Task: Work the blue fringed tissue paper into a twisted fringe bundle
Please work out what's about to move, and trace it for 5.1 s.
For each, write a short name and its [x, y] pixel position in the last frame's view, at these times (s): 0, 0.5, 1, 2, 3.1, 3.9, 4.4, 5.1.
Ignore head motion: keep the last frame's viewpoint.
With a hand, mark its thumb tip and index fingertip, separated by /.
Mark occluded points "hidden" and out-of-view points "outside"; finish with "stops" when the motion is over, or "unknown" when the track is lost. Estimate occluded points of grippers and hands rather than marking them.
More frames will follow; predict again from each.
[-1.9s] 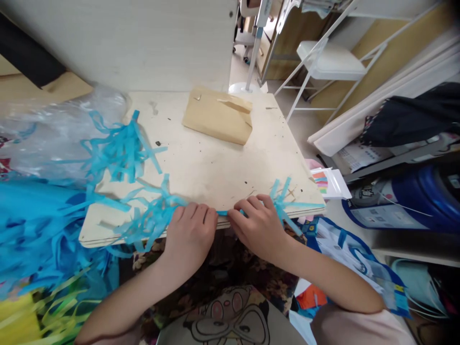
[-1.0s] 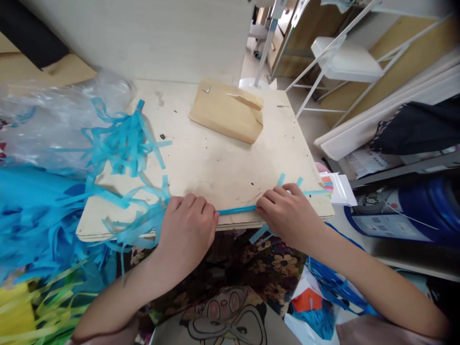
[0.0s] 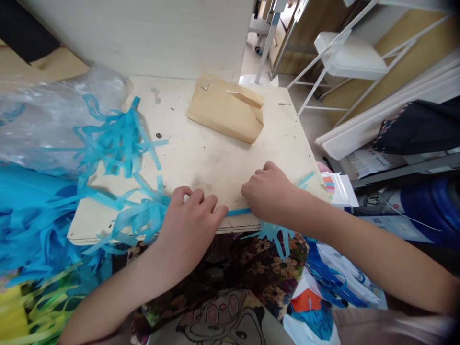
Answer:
blue fringed tissue paper roll: [234, 213] [228, 213] [227, 214] [248, 303] [232, 327] [228, 310] outside [251, 339]
left hand: [211, 208]/[215, 216] [223, 235]/[224, 215] [220, 237]/[227, 214] [225, 312]/[249, 297] [238, 304]/[235, 294] [233, 280]/[235, 272] outside/[225, 339] [225, 338]/[226, 344]
right hand: [255, 205]/[255, 207] [257, 223]/[251, 214] [252, 230]/[236, 207] [278, 295]/[276, 292] [236, 309]/[239, 291] [234, 287]/[237, 285] [258, 326]/[255, 326] [268, 339]/[270, 330]

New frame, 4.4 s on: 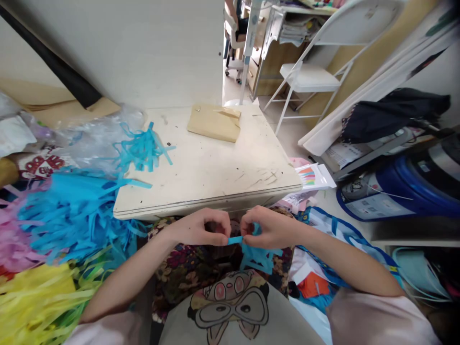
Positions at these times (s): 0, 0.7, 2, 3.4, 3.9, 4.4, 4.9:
blue fringed tissue paper roll: [248, 247] [243, 245] [225, 250] [217, 224] [219, 219] [239, 232] [246, 230]
left hand: [230, 243]/[226, 242] [226, 244]/[227, 245] [209, 247]/[208, 248] [111, 140]/[113, 140] [191, 219]/[192, 216] [221, 222]/[219, 219] [228, 222]/[227, 219]
right hand: [247, 238]/[246, 241] [254, 245]/[256, 243] [235, 247]/[222, 232] [220, 220]/[214, 224] [218, 216]/[214, 219] [230, 227]/[228, 232] [237, 228]/[230, 226]

